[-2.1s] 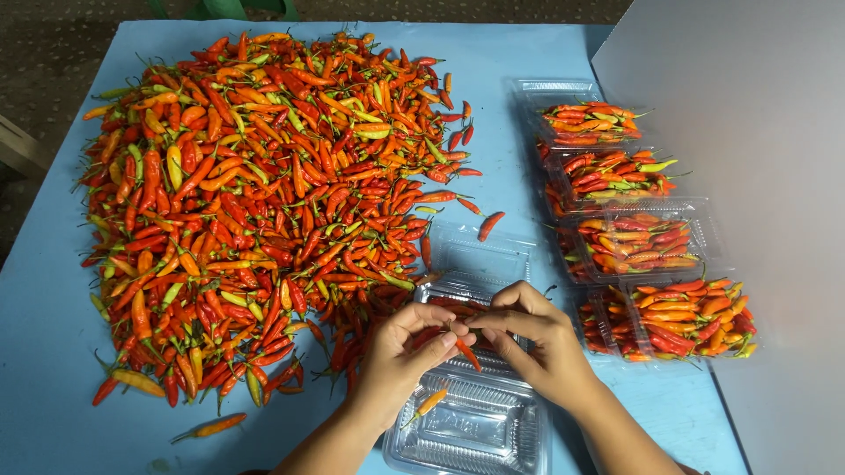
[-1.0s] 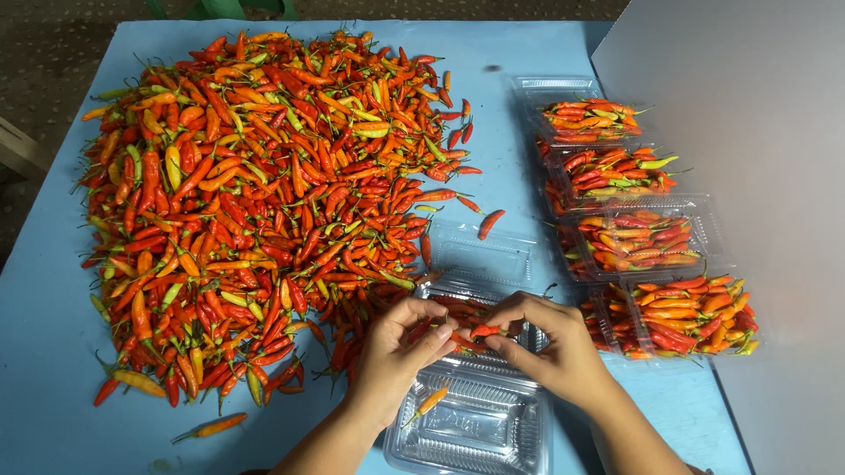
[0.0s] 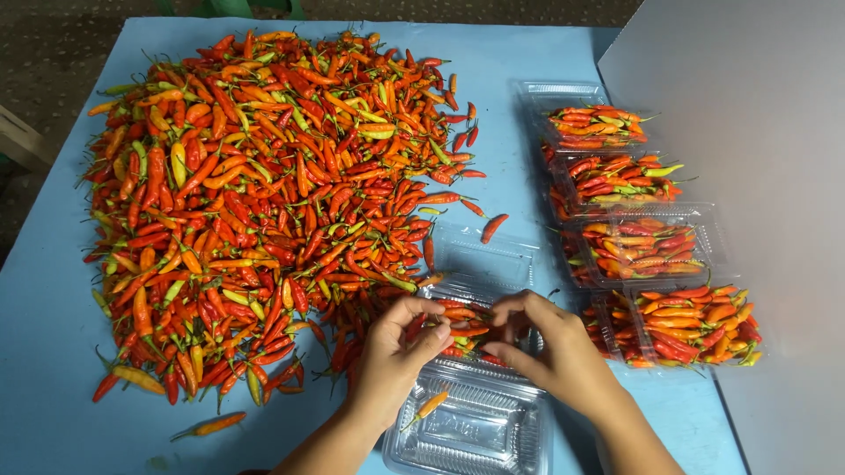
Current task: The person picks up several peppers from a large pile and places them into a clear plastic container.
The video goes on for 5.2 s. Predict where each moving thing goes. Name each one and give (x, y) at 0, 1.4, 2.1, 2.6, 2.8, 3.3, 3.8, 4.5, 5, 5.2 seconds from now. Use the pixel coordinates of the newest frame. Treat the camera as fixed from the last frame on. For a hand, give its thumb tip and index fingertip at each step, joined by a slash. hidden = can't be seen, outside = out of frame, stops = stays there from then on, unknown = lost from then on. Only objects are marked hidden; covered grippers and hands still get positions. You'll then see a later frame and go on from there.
short red chili pepper: (436, 321) (462, 350) (514, 338) (493, 355) (496, 356) (495, 358) (497, 359) hidden hidden hidden
yellow-orange chili pepper: (432, 404) hidden (442, 400) hidden hidden hidden hidden (447, 356) (464, 343) (466, 337)
left hand: (447, 329)/(443, 314) (462, 358)/(476, 297) (476, 426)/(477, 398) (440, 422)/(456, 426) (440, 418)/(443, 426) (422, 406)/(430, 415) (412, 407)/(438, 403) (451, 364)/(453, 355) (452, 347)/(476, 325) (453, 342)/(472, 321)
right hand: (487, 350)/(495, 323) (466, 363)/(450, 341) (515, 341)/(496, 339) (503, 364)/(478, 357) (497, 362)/(482, 358) (494, 362)/(484, 357) (511, 355)/(499, 350) (476, 366)/(476, 348) (477, 351)/(491, 342) (480, 343)/(480, 336)

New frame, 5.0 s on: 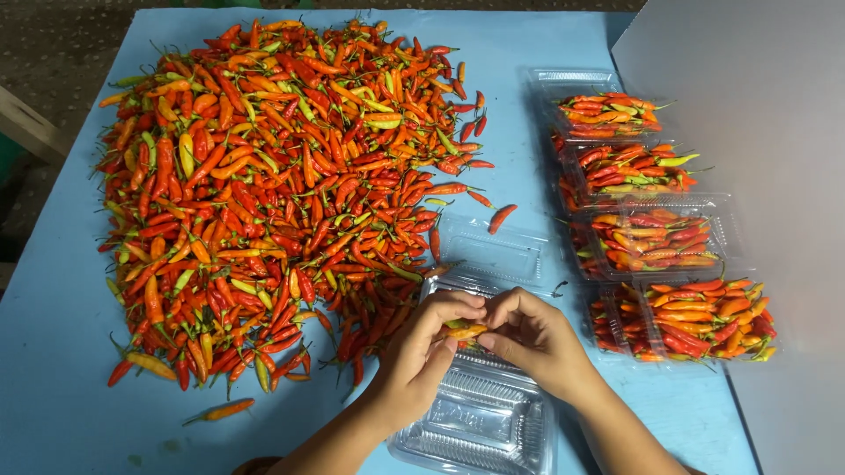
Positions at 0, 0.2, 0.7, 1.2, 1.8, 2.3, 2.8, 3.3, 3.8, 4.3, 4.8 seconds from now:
clear plastic clamshell container: (479, 368) (479, 368) (479, 368) (478, 371) (489, 338) stops
empty clear plastic tray: (491, 251) (491, 251) (491, 251) (491, 251) (495, 232) (484, 231) stops
yellow-orange chili pepper: (467, 331) (470, 326) (526, 305) hidden hidden hidden hidden hidden hidden hidden hidden
left hand: (455, 335)/(479, 314) (456, 330)/(475, 310) (479, 338)/(488, 301) (476, 362)/(481, 332) (487, 327)/(491, 299) (484, 324)/(492, 297) (483, 324)/(490, 296) (465, 319)/(457, 319) (461, 314)/(449, 320) (458, 315)/(450, 320) (463, 319)/(458, 325)
right hand: (482, 340)/(495, 331) (484, 332)/(485, 325) (526, 307)/(519, 301) (508, 353)/(488, 341) (512, 307)/(504, 305) (508, 306)/(501, 301) (509, 307)/(502, 306) (407, 280)/(390, 240) (322, 277)/(293, 234) (335, 266)/(306, 240) (315, 258)/(299, 231)

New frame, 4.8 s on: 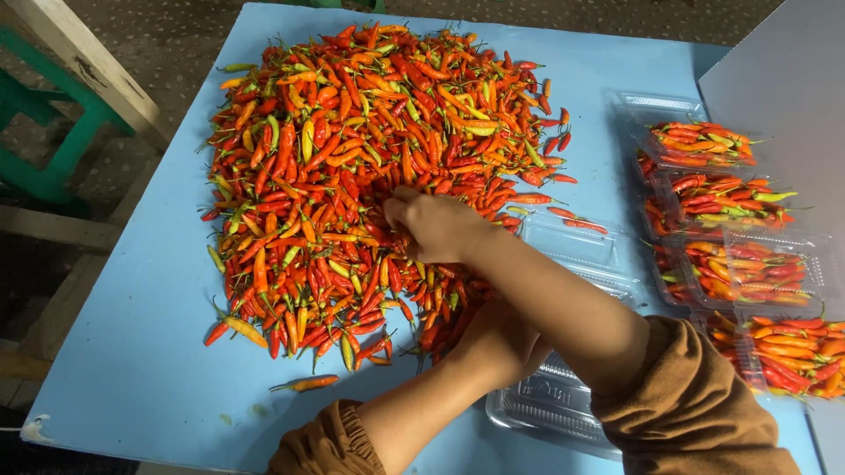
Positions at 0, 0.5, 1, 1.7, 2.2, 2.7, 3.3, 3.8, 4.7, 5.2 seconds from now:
handful of red and orange chili peppers: (392, 208) (441, 182) (635, 277) (616, 290) (636, 291) (662, 268) (645, 283) (643, 291) (625, 302) (625, 302)
slender orange chili pepper: hidden hidden hidden hidden hidden (584, 253) (592, 273) (592, 277) stops
left hand: (553, 327)/(543, 333) (559, 327)/(559, 316) (548, 277)/(558, 268) (573, 256)/(597, 253) (597, 267)/(612, 268) (573, 271)/(581, 267) (574, 283)/(593, 260) (575, 289)/(589, 266) (573, 293)/(589, 272) (575, 293)/(592, 275)
right hand: (410, 252)/(396, 224) (438, 182)/(435, 184) (618, 223)/(612, 235) (627, 245)/(593, 242) (644, 239)/(637, 228) (668, 256)/(661, 240) (623, 307)/(617, 274) (627, 291)/(618, 273) (607, 315)/(594, 290) (612, 303)/(600, 286)

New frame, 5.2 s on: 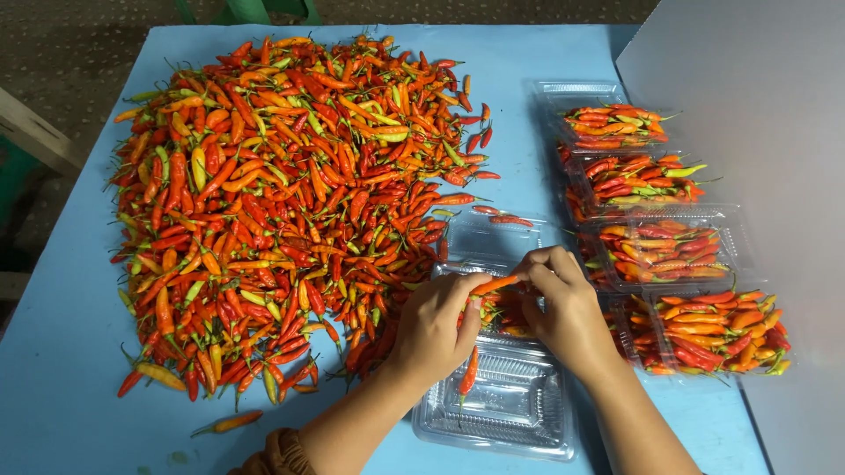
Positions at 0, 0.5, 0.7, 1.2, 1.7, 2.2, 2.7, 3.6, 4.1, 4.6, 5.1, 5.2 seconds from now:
handful of red and orange chili peppers: (515, 303) (520, 300) (515, 308) (501, 311) stops
slender orange chili pepper: (494, 285) (494, 287) (495, 287) (493, 286) (517, 289) (505, 309) hidden hidden hidden hidden hidden hidden
left hand: (478, 297)/(493, 276) (477, 296)/(493, 274) (476, 297)/(492, 274) (476, 296)/(491, 273) (490, 305)/(500, 281) (468, 300)/(489, 272) (467, 302)/(496, 275) (477, 290)/(488, 267) (479, 288)/(494, 283) (491, 299)/(502, 294) (487, 295)/(491, 290) (489, 296)/(493, 290)
right hand: (529, 298)/(512, 283) (528, 280)/(532, 260) (521, 294)/(522, 283) (525, 306)/(521, 292) (515, 298)/(523, 282) (505, 316)/(502, 310) (516, 307)/(509, 303) (529, 288)/(526, 276) (505, 322)/(501, 308) (508, 327)/(504, 313) (521, 313)/(516, 279) (506, 321)/(506, 283)

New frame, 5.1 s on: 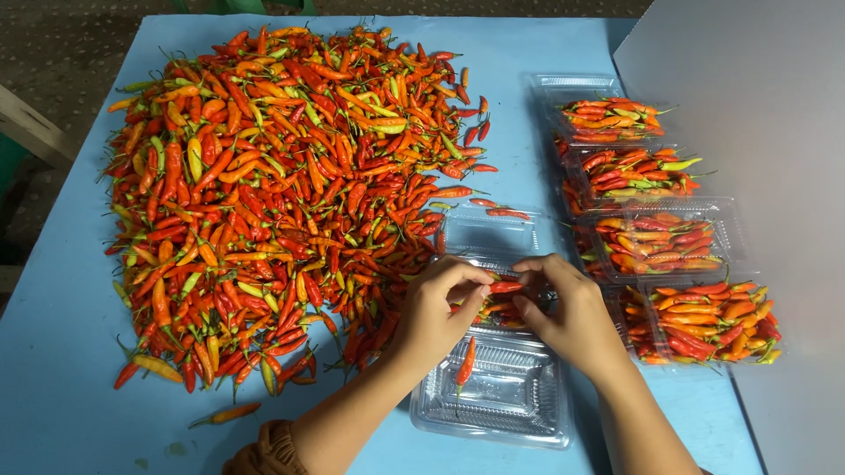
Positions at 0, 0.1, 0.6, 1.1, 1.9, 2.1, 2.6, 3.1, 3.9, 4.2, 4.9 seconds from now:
red-orange chili pepper with long stem: (466, 362) (466, 362) (466, 362) (464, 365) (499, 305) (508, 290) (497, 291) hidden hidden hidden hidden
left hand: (485, 286)/(489, 281) (487, 287)/(491, 281) (470, 330)/(488, 337) (471, 354)/(462, 367) (492, 311)/(494, 302) (475, 299)/(486, 281) (478, 303)/(489, 291) (499, 314)/(499, 298) (320, 269)/(349, 237) (316, 271)/(346, 250) (301, 270)/(340, 251)
right hand: (518, 304)/(514, 270) (504, 312)/(504, 275) (518, 310)/(511, 281) (505, 322)/(502, 316) (506, 318)/(498, 303) (522, 298)/(516, 284) (515, 297)/(512, 289) (508, 302)/(503, 293) (411, 324)/(399, 281) (401, 289)/(382, 251) (382, 274)/(383, 246)

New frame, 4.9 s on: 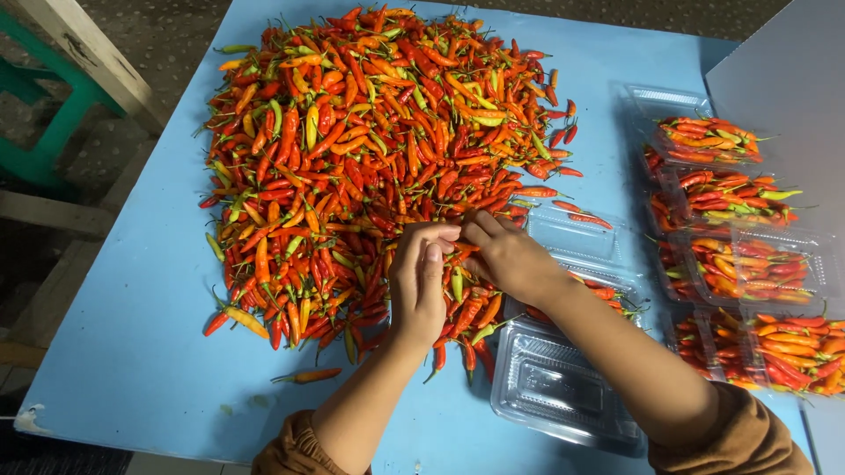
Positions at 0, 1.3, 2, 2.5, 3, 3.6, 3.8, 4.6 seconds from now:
small bunch of orange chili peppers: hidden hidden hidden hidden hidden hidden (455, 218) (480, 225)
left hand: (429, 246)/(457, 233) (423, 242)/(455, 240) (419, 241)/(451, 241) (409, 245)/(450, 244) (400, 244)/(444, 241) stops
right hand: (463, 262)/(466, 234) (489, 250)/(491, 228) (497, 243)/(504, 224) (440, 245)/(453, 220) (435, 270)/(442, 228) (434, 251)/(441, 220) (443, 250)/(450, 222) (480, 194)/(466, 212)

